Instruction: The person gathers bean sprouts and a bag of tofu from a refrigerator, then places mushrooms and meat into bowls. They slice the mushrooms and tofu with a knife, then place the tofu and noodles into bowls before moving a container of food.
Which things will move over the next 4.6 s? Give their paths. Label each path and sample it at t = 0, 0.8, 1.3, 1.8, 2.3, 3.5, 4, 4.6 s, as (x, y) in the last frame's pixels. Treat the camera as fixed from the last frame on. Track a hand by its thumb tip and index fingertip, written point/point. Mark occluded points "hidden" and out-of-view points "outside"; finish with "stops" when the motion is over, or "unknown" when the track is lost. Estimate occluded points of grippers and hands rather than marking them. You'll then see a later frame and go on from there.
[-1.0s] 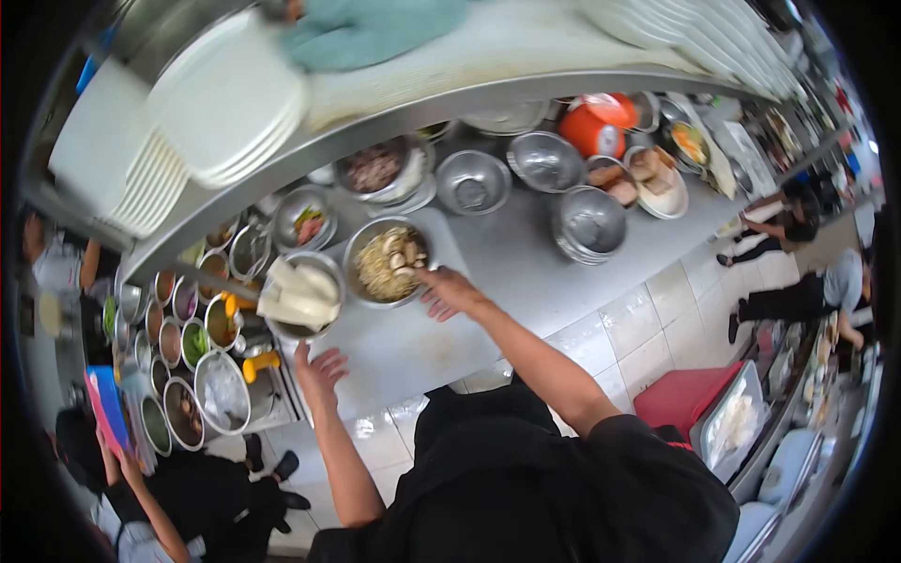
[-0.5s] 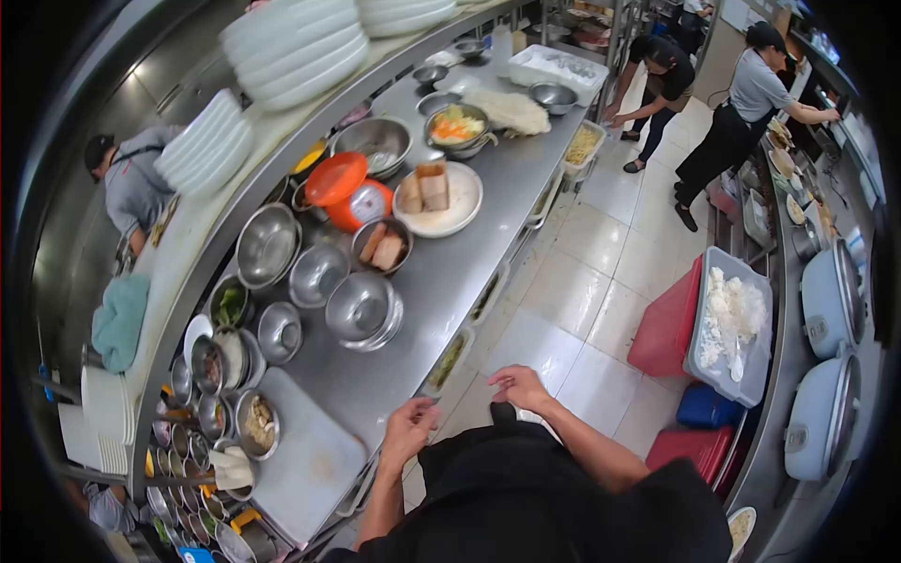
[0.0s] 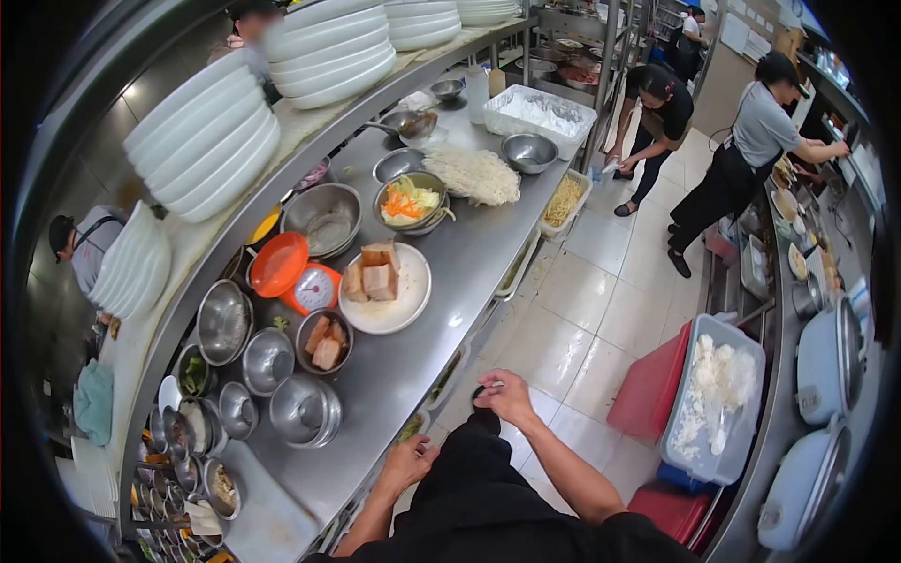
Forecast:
empty steel mixing bowl: (398, 165) (398, 165) (386, 151) (529, 155) (521, 157) stops
white square dish of stir-fried food: hidden (422, 139) (422, 139) (422, 139) (422, 139) (593, 110) (752, 207) (777, 223)
left hand: (439, 446)/(427, 437) (380, 167)/(371, 171) (370, 164)/(368, 170) (508, 131)/(502, 143) (388, 152)/(387, 159) (548, 150)/(546, 154) (626, 204)/(622, 209) (616, 227)/(608, 235)
right hand: (478, 398)/(481, 380) (598, 289)/(600, 286) (566, 154)/(560, 164) (550, 153)/(546, 156) (536, 122)/(537, 119) (615, 127)/(606, 127) (753, 227)/(750, 225) (771, 233)/(772, 234)

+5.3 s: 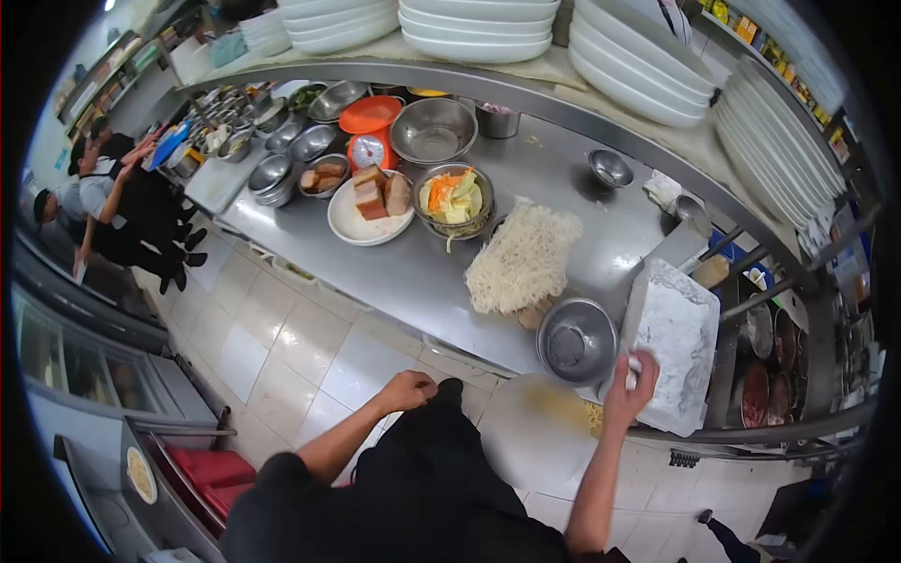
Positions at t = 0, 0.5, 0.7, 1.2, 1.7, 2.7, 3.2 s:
small steel bowl: (610, 169) (607, 178) (606, 182) (694, 201) (642, 200) (654, 319) (643, 311)
second small steel bowl: (688, 208) (688, 208) (688, 208) (688, 208) (637, 208) (637, 333) (632, 323)
bowl topped with dry rice noodles: (524, 258) (524, 258) (524, 258) (524, 258) (524, 258) (576, 199) (599, 192)
left hand: (434, 387)/(433, 386) (430, 303)/(433, 311) (425, 301)/(432, 312) (423, 295)/(429, 310) (419, 235)/(425, 242) (561, 203)/(556, 205) (585, 169)/(574, 174)
right hand: (625, 358)/(632, 355) (605, 192)/(615, 186) (606, 177)/(616, 174) (679, 209)/(688, 200) (652, 205)/(651, 203) (660, 348)/(665, 334) (653, 337)/(658, 323)

